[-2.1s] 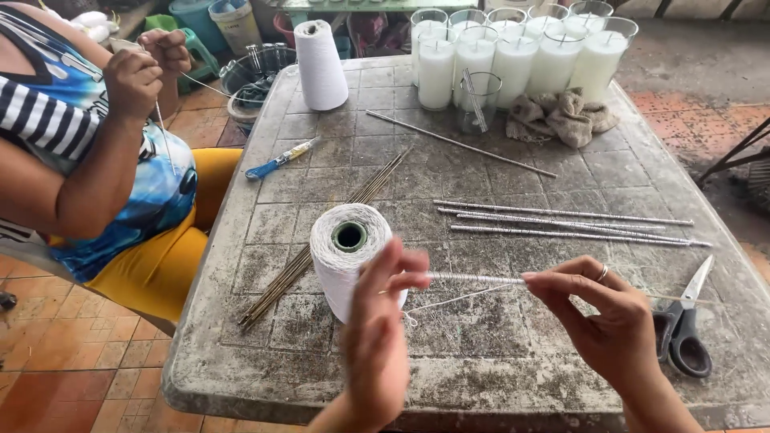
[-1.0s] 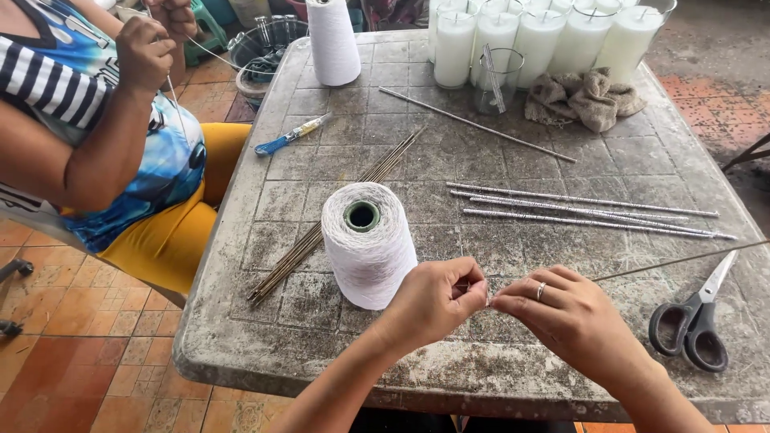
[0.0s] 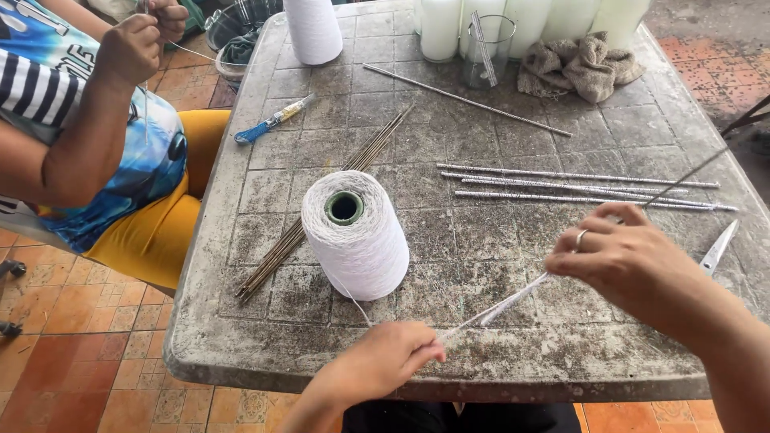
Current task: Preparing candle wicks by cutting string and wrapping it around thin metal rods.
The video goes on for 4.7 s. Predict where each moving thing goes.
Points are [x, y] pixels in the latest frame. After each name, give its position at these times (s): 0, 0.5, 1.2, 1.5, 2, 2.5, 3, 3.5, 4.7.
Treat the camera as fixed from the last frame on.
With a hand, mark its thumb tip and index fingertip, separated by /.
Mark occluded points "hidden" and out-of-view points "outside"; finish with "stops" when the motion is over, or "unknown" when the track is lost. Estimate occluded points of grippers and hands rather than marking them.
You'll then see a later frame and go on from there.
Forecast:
thin metal rod partly wrapped in white string: [608, 231] [594, 250] [442, 235] [435, 245] [431, 233] [431, 226] [433, 228] [435, 229] [423, 245]
left hand: [444, 356]/[426, 364] [508, 369]/[495, 293] [490, 310]/[490, 304] [481, 299]/[487, 285] [475, 295]/[479, 286] [479, 299]/[482, 286] [478, 296]/[483, 289] [474, 298]/[479, 289] [467, 299]/[470, 287]
right hand: [567, 283]/[544, 281] [531, 342]/[551, 347] [489, 325]/[487, 292] [493, 316]/[494, 304] [487, 312]/[480, 310] [488, 303]/[471, 316] [486, 302]/[478, 318] [486, 306]/[473, 318] [483, 305]/[480, 318]

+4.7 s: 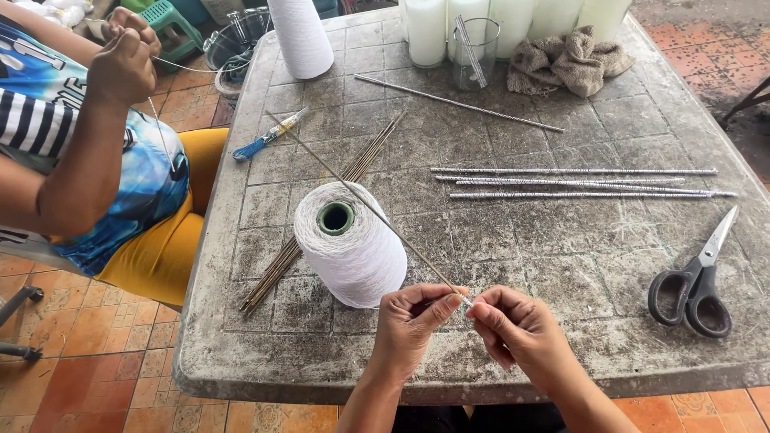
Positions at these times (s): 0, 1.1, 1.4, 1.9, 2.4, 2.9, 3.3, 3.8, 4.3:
thin metal rod partly wrapped in white string: [415, 251] [424, 260] [415, 269] [415, 274] [407, 284] [434, 300] [418, 277] [434, 276] [410, 258]
left hand: [460, 303]/[463, 291] [457, 308]/[471, 286] [448, 304]/[445, 302] [446, 304]/[452, 288] [447, 306]/[444, 310] [448, 305]/[442, 307] [438, 302]/[452, 285] [446, 294]/[448, 295] [448, 300]/[451, 298]
right hand: [478, 307]/[475, 320] [479, 316]/[478, 345] [475, 320]/[478, 352] [482, 323]/[485, 357] [480, 330]/[482, 364] [480, 328]/[481, 362] [486, 322]/[484, 355] [490, 318]/[483, 314] [472, 322]/[469, 334]

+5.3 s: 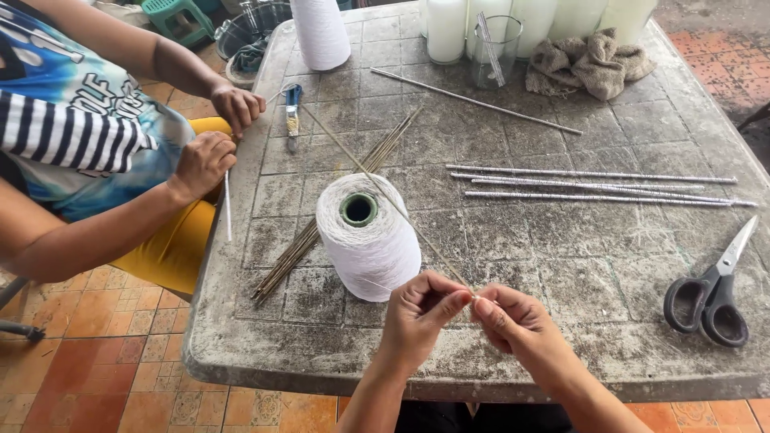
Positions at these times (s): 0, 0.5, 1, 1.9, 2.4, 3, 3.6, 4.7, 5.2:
thin metal rod partly wrapped in white string: [436, 253] [597, 272] [484, 343] [475, 313] [725, 260] [720, 285] [670, 155] [440, 253] [437, 283]
left hand: [467, 303]/[468, 301] [325, 229]/[321, 225] [479, 344]/[480, 330] [532, 334]/[516, 330] [272, 209]/[280, 219] [445, 311]/[487, 255] [326, 332]/[348, 290] [489, 307]/[491, 295] [480, 312]/[484, 310]
right hand: [483, 304]/[475, 324] [606, 246]/[589, 275] [491, 345]/[494, 376] [556, 366]/[554, 391] [717, 278]/[693, 306] [666, 292]/[650, 291] [673, 232]/[657, 245] [498, 311]/[501, 313] [494, 320]/[500, 308]

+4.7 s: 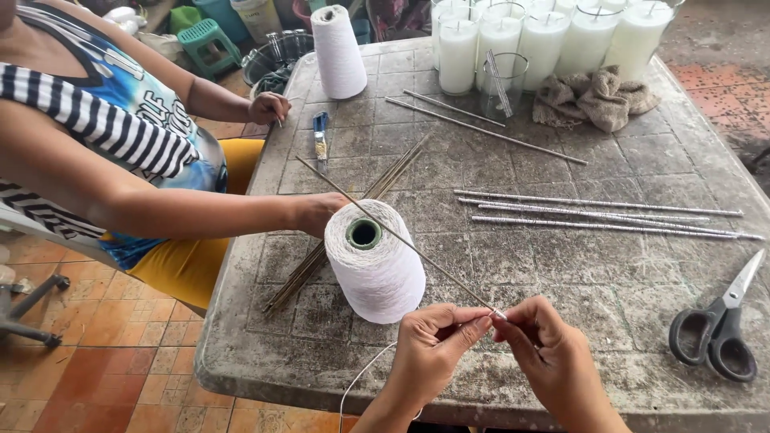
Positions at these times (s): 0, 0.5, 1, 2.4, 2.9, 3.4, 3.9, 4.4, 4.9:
thin metal rod partly wrapped in white string: [445, 274] [441, 303] [453, 285] [460, 270] [455, 283] [461, 288] [483, 300] [458, 282] [463, 278]
left hand: [490, 327]/[492, 316] [481, 331]/[485, 329] [481, 331]/[486, 325] [480, 310]/[483, 310] [469, 308]/[474, 312] [492, 321]/[495, 314] [493, 317]/[499, 310] [488, 315]/[491, 312] [486, 314]/[498, 303]
right hand: [499, 332]/[503, 334] [495, 340]/[501, 329] [503, 336]/[490, 353] [492, 319]/[494, 288] [491, 330]/[485, 302] [503, 338]/[495, 305] [508, 336]/[506, 340] [500, 331]/[502, 334] [504, 325]/[490, 348]

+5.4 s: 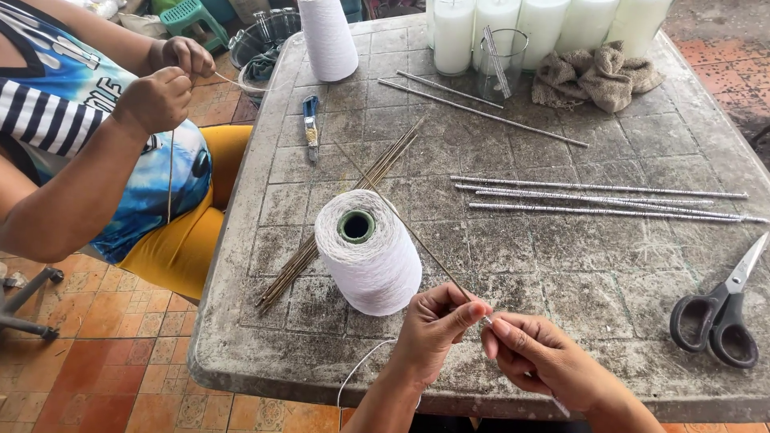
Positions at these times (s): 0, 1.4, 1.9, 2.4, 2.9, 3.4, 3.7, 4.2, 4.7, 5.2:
thin metal rod partly wrapped in white string: [455, 283] [460, 301] [457, 304] [454, 289] [457, 302] [455, 296] [454, 303] [457, 286] [460, 291] [460, 293]
left hand: [480, 309]/[475, 313] [474, 323]/[475, 305] [464, 317]/[476, 305] [476, 319]/[482, 303] [471, 322]/[478, 301] [470, 318]/[477, 307] [475, 321]/[462, 321] [482, 320]/[474, 323] [482, 315]/[484, 309] [485, 316]/[491, 302]
right hand: [498, 325]/[492, 357] [508, 343]/[507, 380] [508, 345]/[510, 383] [493, 329]/[495, 343] [500, 330]/[486, 353] [500, 337]/[491, 361] [501, 340]/[492, 369] [494, 329]/[486, 335] [504, 325]/[496, 340] [497, 326]/[491, 335]

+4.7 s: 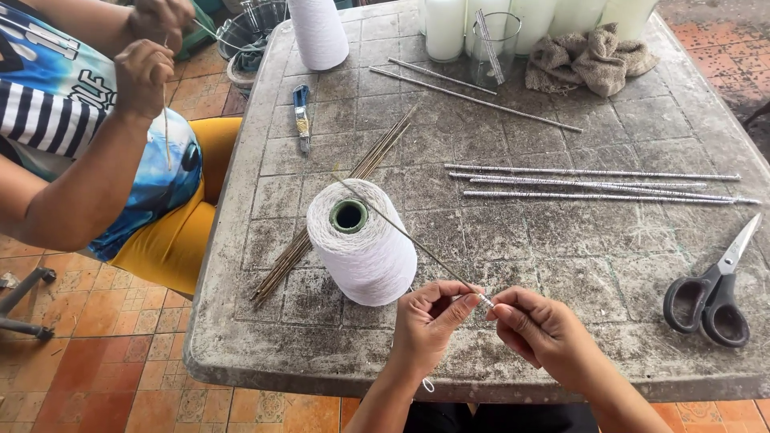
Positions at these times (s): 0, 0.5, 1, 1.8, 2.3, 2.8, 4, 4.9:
thin metal rod partly wrapped in white string: [455, 279] [455, 281] [453, 298] [453, 289] [458, 297] [463, 294] [463, 296] [470, 296]
right hand: [499, 312]/[492, 327] [492, 313]/[486, 322] [493, 320]/[481, 341] [490, 312]/[492, 337] [501, 317]/[492, 332] [499, 310]/[491, 331] [493, 312]/[480, 342] [496, 315]/[485, 339]

